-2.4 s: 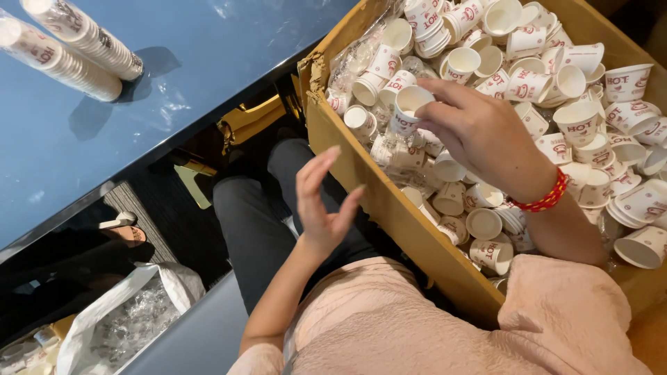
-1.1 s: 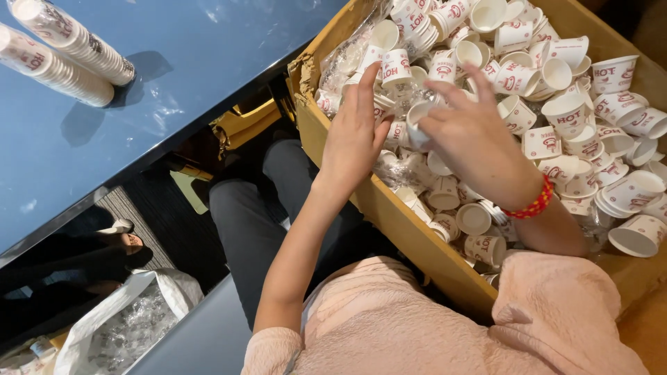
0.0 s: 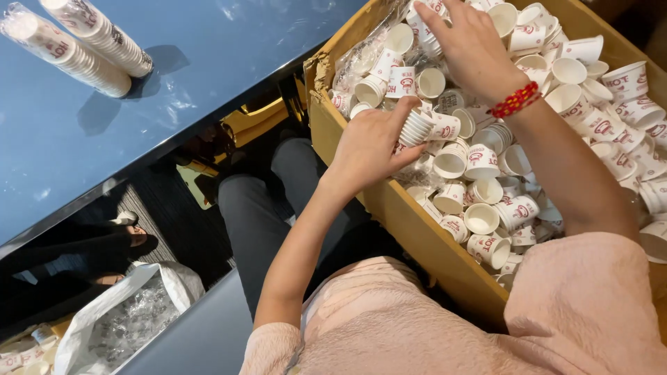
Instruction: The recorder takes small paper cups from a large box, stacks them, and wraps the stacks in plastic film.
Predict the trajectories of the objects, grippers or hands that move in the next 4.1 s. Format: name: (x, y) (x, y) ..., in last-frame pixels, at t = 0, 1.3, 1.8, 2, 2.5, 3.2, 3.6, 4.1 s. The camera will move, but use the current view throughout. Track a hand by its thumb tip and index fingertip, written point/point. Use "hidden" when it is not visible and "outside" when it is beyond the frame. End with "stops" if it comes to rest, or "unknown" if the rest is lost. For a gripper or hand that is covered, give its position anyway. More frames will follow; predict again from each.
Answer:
stack of white paper cups: (428, 126) (428, 128) (429, 127) (428, 128) (429, 128) (428, 123) (429, 112) (375, 113)
short stack of white paper cups: (428, 26) (460, 28) (466, 24) (461, 38) (447, 52) (476, 17) (449, 96) hidden
left hand: (423, 148)/(414, 103) (426, 147)/(413, 104) (427, 146)/(414, 103) (426, 146)/(413, 103) (425, 148)/(415, 100) (410, 147)/(409, 76) (416, 146)/(405, 74) (365, 137)/(317, 89)
right hand: (452, 50)/(427, 5) (481, 21)/(471, 11) (487, 25)/(481, 17) (488, 38)/(460, 25) (452, 45)/(445, 33) (494, 23)/(487, 16) (463, 90)/(421, 81) (409, 120)/(382, 94)

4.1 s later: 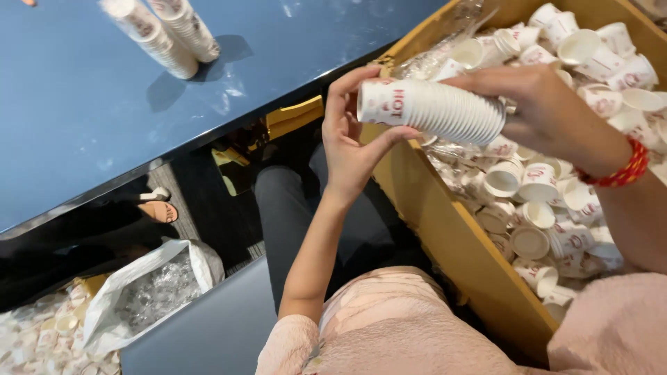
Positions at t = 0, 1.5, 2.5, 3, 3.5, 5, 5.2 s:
stack of white paper cups: (429, 109) (208, 83) (210, 79) (217, 80) (215, 72) (198, 52) (196, 49)
white paper cup: hidden (459, 115) (392, 35) (179, 67) hidden hidden hidden
left hand: (417, 132)/(378, 79) (215, 85)/(182, 68) (212, 87)/(179, 69) (217, 88)/(181, 67) (222, 87)/(184, 66) (223, 78)/(184, 67) (224, 76)/(186, 66)
right hand: (462, 120)/(439, 91) (453, 90)/(464, 78) (388, 68)/(382, 20) (204, 69)/(167, 57) unknown

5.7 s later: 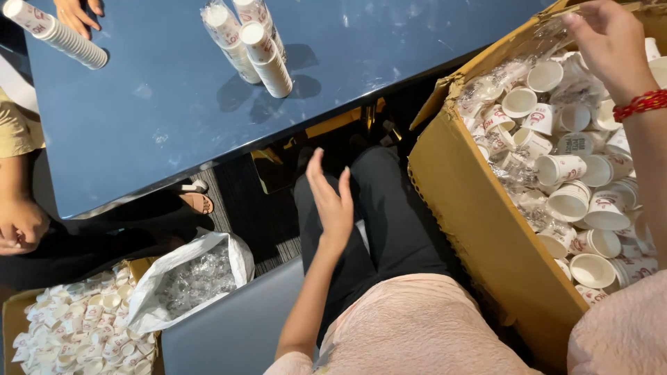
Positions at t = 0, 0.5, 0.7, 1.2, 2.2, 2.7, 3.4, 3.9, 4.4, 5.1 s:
stack of white paper cups: (267, 60) (267, 60) (267, 60) (267, 60) (267, 60) (251, 93) (254, 96) (261, 99) (257, 104) (257, 107)
clear plastic sleeve: (550, 33) (440, 66) (322, 224) (202, 224) (212, 132) (211, 107) (226, 111) (233, 114) (237, 137) (231, 104)
left hand: (345, 171)/(317, 152) (316, 194)/(320, 183) (260, 183)/(254, 158) (173, 212)/(195, 186) (202, 87)/(205, 94) (204, 92)/(191, 91) (197, 94)/(201, 90) (203, 98)/(209, 97) (198, 95)/(211, 95) (212, 112)/(213, 117)
right hand: (580, 24)/(582, 16) (471, 10)/(444, 19) (271, 176)/(256, 185) (207, 163)/(201, 155) (222, 65)/(217, 63) (223, 67)/(220, 74) (228, 75)/(230, 84) (227, 78)/(226, 81) (222, 79)/(221, 81) (238, 90)/(240, 86)

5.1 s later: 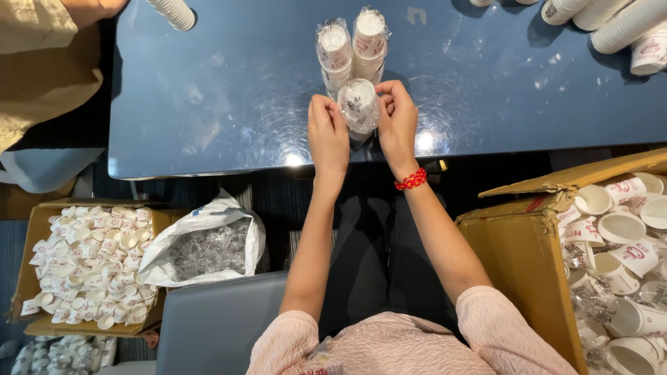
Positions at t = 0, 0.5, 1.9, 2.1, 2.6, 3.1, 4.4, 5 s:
stack of white paper cups: (359, 107) (358, 107) (385, 243) (393, 261) (390, 269) (379, 276) (390, 276) (396, 284)
clear plastic sleeve: (359, 105) (355, 105) (386, 240) (394, 259) (391, 266) (382, 272) (393, 272) (398, 282)
left hand: (339, 106)/(336, 110) (340, 125)/(338, 111) (404, 257)/(395, 230) (403, 266)/(395, 241) (405, 278)/(395, 249) (395, 292)/(384, 243) (396, 291)/(392, 247) (399, 300)/(406, 256)
right hand: (373, 95)/(375, 92) (375, 109)/(376, 106) (394, 277)/(411, 240) (392, 294)/(408, 268) (397, 290)/(399, 275) (390, 291)/(382, 289) (399, 300)/(401, 294) (403, 318)/(412, 309)

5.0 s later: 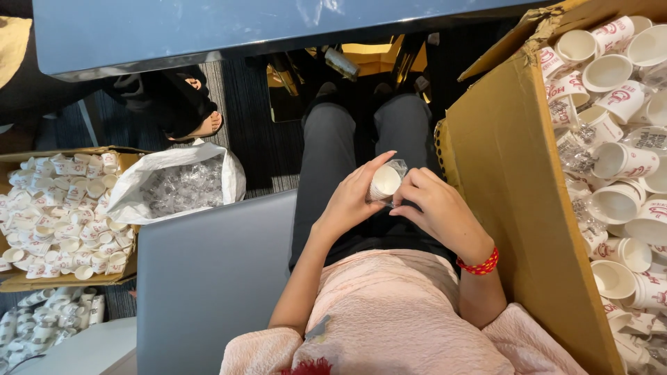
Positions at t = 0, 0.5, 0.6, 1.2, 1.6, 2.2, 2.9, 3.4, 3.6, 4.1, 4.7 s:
stack of white paper cups: (384, 183) (381, 185) (381, 187) (362, 161) (369, 147) (368, 163) (367, 176) (375, 171) (372, 171) (381, 165) (385, 165)
clear plastic sleeve: (386, 181) (382, 184) (382, 186) (364, 159) (365, 140) (363, 159) (367, 176) (375, 171) (372, 171) (381, 165) (385, 165)
left hand: (388, 203)/(392, 152) (384, 204)/(393, 158) (385, 207)/(393, 159) (387, 205)/(338, 136) (384, 167)/(335, 120) (363, 152)/(366, 132) (347, 163)/(363, 164) (364, 158)/(367, 156) (365, 160)/(369, 160) (377, 158)/(377, 153) (363, 143)/(363, 146)
right hand: (393, 215)/(402, 204) (391, 210)/(395, 202) (389, 208)/(392, 200) (374, 171)/(375, 169) (390, 159)/(408, 144) (374, 196)/(381, 142) (363, 204)/(369, 161) (373, 209)/(376, 167) (371, 208)/(374, 164) (375, 198)/(383, 159) (384, 196)/(391, 157)

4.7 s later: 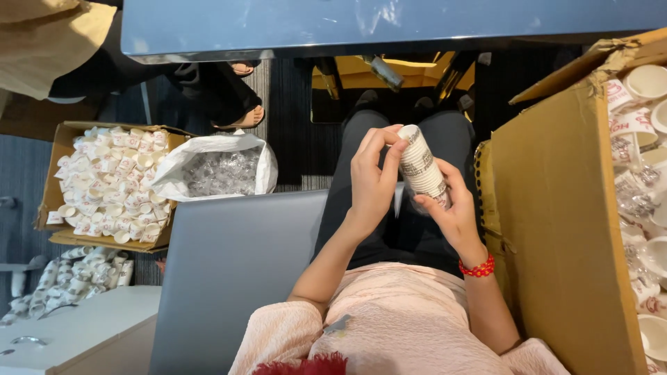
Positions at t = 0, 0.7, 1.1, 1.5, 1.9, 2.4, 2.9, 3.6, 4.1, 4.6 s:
stack of white paper cups: (421, 167) (454, 175) (465, 172) (463, 168) (464, 159) (459, 143) (438, 133) outside outside outside
clear plastic sleeve: (421, 167) (454, 175) (465, 172) (463, 168) (464, 159) (459, 143) (438, 133) outside outside outside
left hand: (402, 142)/(402, 145) (435, 154)/(441, 164) (460, 191)/(466, 159) (455, 181)/(458, 162) (454, 199)/(468, 128) (471, 163)/(469, 148) (450, 136)/(452, 143) (392, 24)/outside outside (425, 63)/(409, 46)
right hand: (415, 198)/(427, 160) (444, 174)/(463, 160) (447, 161)/(468, 154) (440, 160)/(455, 155) (435, 164)/(452, 154) (436, 174)/(458, 152) (435, 176)/(439, 159) (435, 177)/(436, 168) stops

